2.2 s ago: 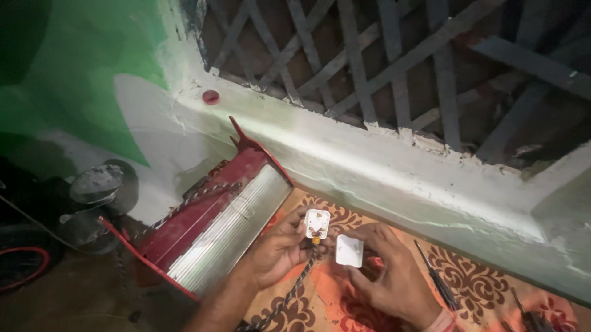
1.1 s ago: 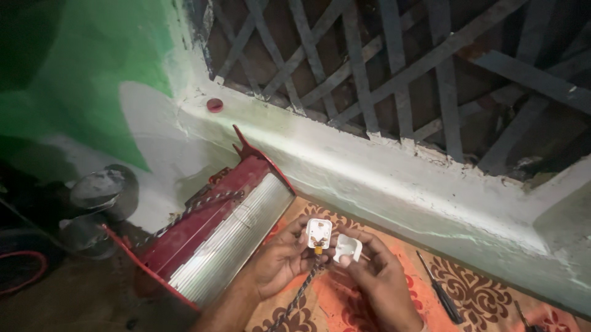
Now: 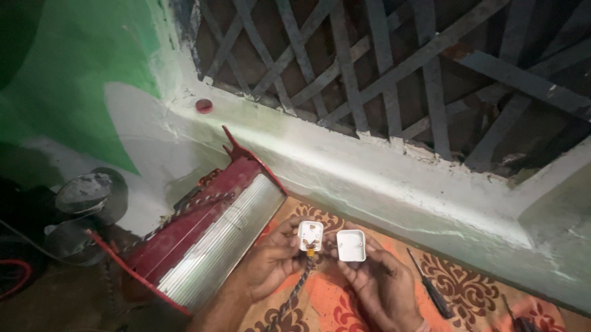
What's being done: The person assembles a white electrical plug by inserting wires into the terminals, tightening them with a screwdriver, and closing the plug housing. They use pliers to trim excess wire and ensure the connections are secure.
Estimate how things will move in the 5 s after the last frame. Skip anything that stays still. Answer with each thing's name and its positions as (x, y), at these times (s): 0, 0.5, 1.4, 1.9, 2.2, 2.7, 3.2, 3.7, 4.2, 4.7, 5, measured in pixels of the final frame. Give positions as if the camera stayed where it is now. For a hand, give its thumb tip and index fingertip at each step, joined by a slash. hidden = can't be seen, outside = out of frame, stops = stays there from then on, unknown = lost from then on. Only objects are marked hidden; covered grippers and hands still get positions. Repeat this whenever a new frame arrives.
white plug cover: (351, 245) (350, 245) (349, 243) (335, 260) (328, 271) hidden hidden hidden (320, 273) (325, 261) (323, 242)
left hand: (298, 241)/(307, 221) (298, 240)/(308, 224) (298, 241)/(307, 223) (297, 237)/(308, 221) (296, 234)/(306, 218) (299, 238)/(308, 219) (298, 240)/(306, 218) (299, 242)/(304, 219) (296, 238)/(301, 216) stops
right hand: (370, 249)/(347, 227) (358, 258)/(353, 227) (370, 247)/(351, 230) (340, 274)/(335, 241) (327, 287)/(329, 251) (315, 261)/(315, 249) (313, 258)/(319, 250) (312, 258)/(320, 252) (329, 248)/(333, 241) (324, 274)/(332, 257) (330, 251)/(331, 235)

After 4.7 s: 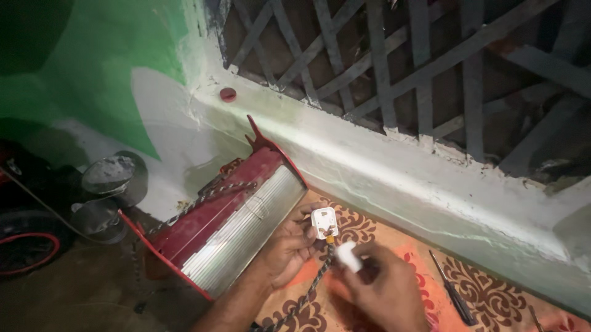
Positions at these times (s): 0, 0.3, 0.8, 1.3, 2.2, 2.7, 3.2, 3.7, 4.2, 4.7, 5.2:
white plug base with brass pins and braided cord: (324, 223) (326, 224) (329, 225) (329, 225) (329, 226) (328, 227) (330, 226) (331, 227) (333, 227) stops
white plug cover: (348, 256) (349, 237) (346, 229) (350, 227) (347, 228) (345, 230) (345, 230) (343, 229) stops
left hand: (316, 230)/(323, 205) (319, 232)/(325, 208) (324, 236)/(330, 208) (325, 236)/(330, 207) (326, 238)/(330, 210) (326, 238)/(332, 209) (327, 232)/(332, 209) (328, 232)/(333, 213) (329, 233)/(335, 214) (329, 236)/(336, 215) (330, 240)/(335, 216)
right hand: (345, 269)/(354, 253) (354, 246)/(355, 231) (350, 239)/(354, 226) (358, 240)/(360, 228) (353, 240)/(356, 228) (351, 240)/(352, 228) (356, 233)/(351, 228) (350, 235)/(349, 226) (350, 235)/(349, 226) (346, 235)/(344, 227) (347, 238)/(344, 229)

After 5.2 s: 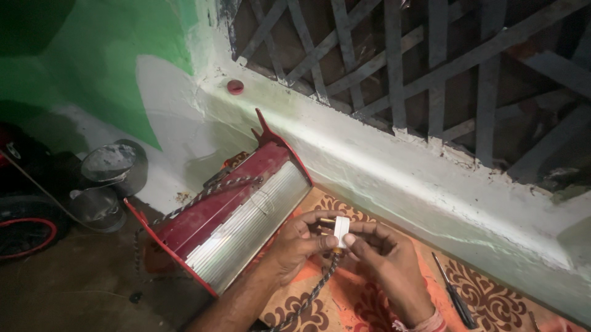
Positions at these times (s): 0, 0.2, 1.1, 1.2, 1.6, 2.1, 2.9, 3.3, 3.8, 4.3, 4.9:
white plug base with brass pins and braided cord: (338, 231) (338, 232) (337, 242) (339, 246) (338, 252) (334, 251) (329, 244) (318, 238) (327, 245) (330, 242) (333, 239)
white plug cover: (344, 231) (344, 232) (344, 242) (345, 246) (345, 253) (340, 252) (337, 245) (327, 240) (335, 247) stops
left hand: (335, 240)/(339, 217) (336, 240)/(340, 217) (334, 265)/(337, 226) (339, 267)/(342, 227) (335, 273)/(339, 233) (334, 257)/(341, 228) (329, 258)/(322, 229) (319, 252)/(315, 224) (327, 257)/(323, 228) (327, 253)/(324, 224) (328, 248)/(326, 222)
right hand: (351, 239)/(348, 229) (351, 241)/(347, 229) (347, 263)/(347, 241) (349, 264)/(348, 244) (352, 274)/(353, 239) (350, 273)/(351, 233) (336, 267)/(340, 223) (367, 253)/(387, 208) (339, 269)/(348, 225) (341, 267)/(347, 225) (365, 253)/(387, 215)

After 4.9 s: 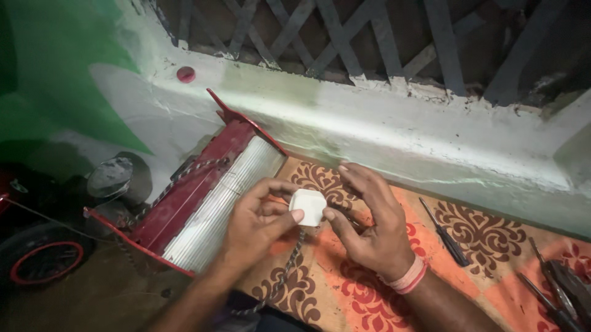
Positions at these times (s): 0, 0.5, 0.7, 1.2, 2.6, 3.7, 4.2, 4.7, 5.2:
white plug base with brass pins and braided cord: (304, 205) (300, 204) (303, 203) (300, 202) (305, 202) (310, 200) (304, 207) (298, 205) (308, 216)
white plug cover: (308, 208) (304, 208) (308, 207) (303, 206) (305, 206) (311, 203) (303, 209) (292, 206) (300, 215)
left hand: (299, 215)/(295, 189) (292, 217)/(292, 189) (293, 218)/(292, 191) (291, 215)/(289, 188) (295, 215)/(296, 189) (303, 217)/(302, 189) (305, 229)/(297, 194) (300, 221)/(291, 184) (299, 229)/(299, 197)
right hand: (329, 213)/(342, 169) (309, 235)/(316, 190) (311, 234)/(317, 186) (313, 227)/(323, 177) (317, 218)/(320, 185) (322, 212)/(322, 184) (315, 224)/(318, 194) (324, 212)/(315, 193) (325, 212)/(319, 205)

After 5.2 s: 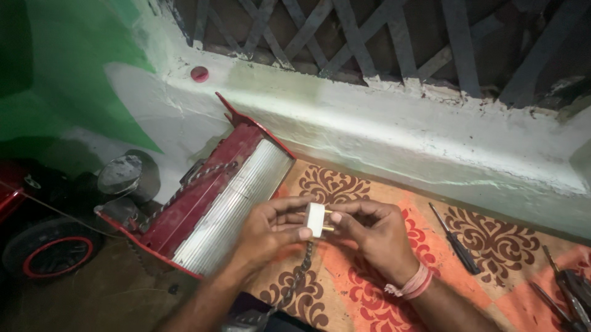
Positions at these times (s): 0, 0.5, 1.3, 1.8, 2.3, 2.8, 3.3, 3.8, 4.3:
white plug base with brass pins and braided cord: (320, 220) (319, 214) (323, 215) (325, 210) (319, 212) (305, 206) (313, 211) (317, 209) (315, 206)
left hand: (311, 234)/(311, 201) (308, 224)/(309, 202) (309, 225)/(306, 197) (302, 213)/(310, 193) (319, 220)/(322, 197) (296, 210)/(301, 208) (308, 229)/(308, 217) (311, 227)/(312, 210) (307, 223)/(309, 208)
right hand: (337, 218)/(331, 210) (321, 234)/(318, 202) (328, 236)/(318, 199) (329, 231)/(326, 197) (321, 234)/(323, 197) (328, 224)/(325, 214) (322, 226)/(315, 226) (332, 219)/(322, 223) (330, 216)/(322, 224)

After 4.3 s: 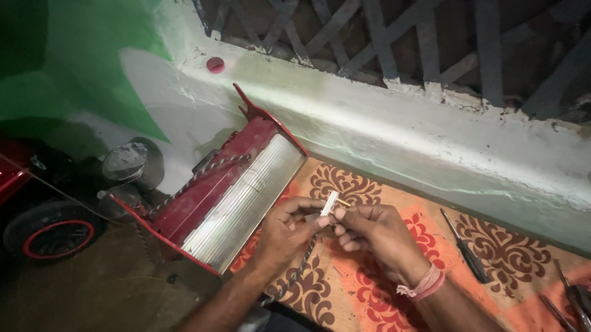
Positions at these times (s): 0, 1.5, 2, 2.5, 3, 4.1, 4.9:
white plug base with brass pins and braided cord: (330, 205) (322, 209) (316, 207) (338, 203) (333, 200) (324, 196) (321, 182)
blue-handled pliers: hidden hidden outside outside outside (390, 244) (381, 214)
left hand: (322, 221)/(324, 206) (314, 226)/(313, 215) (307, 221)/(306, 208) (328, 217)/(328, 204) (323, 213)/(322, 200) (317, 211)/(315, 198) (315, 197)/(313, 185)
right hand: (344, 216)/(336, 223) (496, 247)/(496, 241) outside outside outside (379, 267)/(363, 255) (382, 226)/(364, 230)

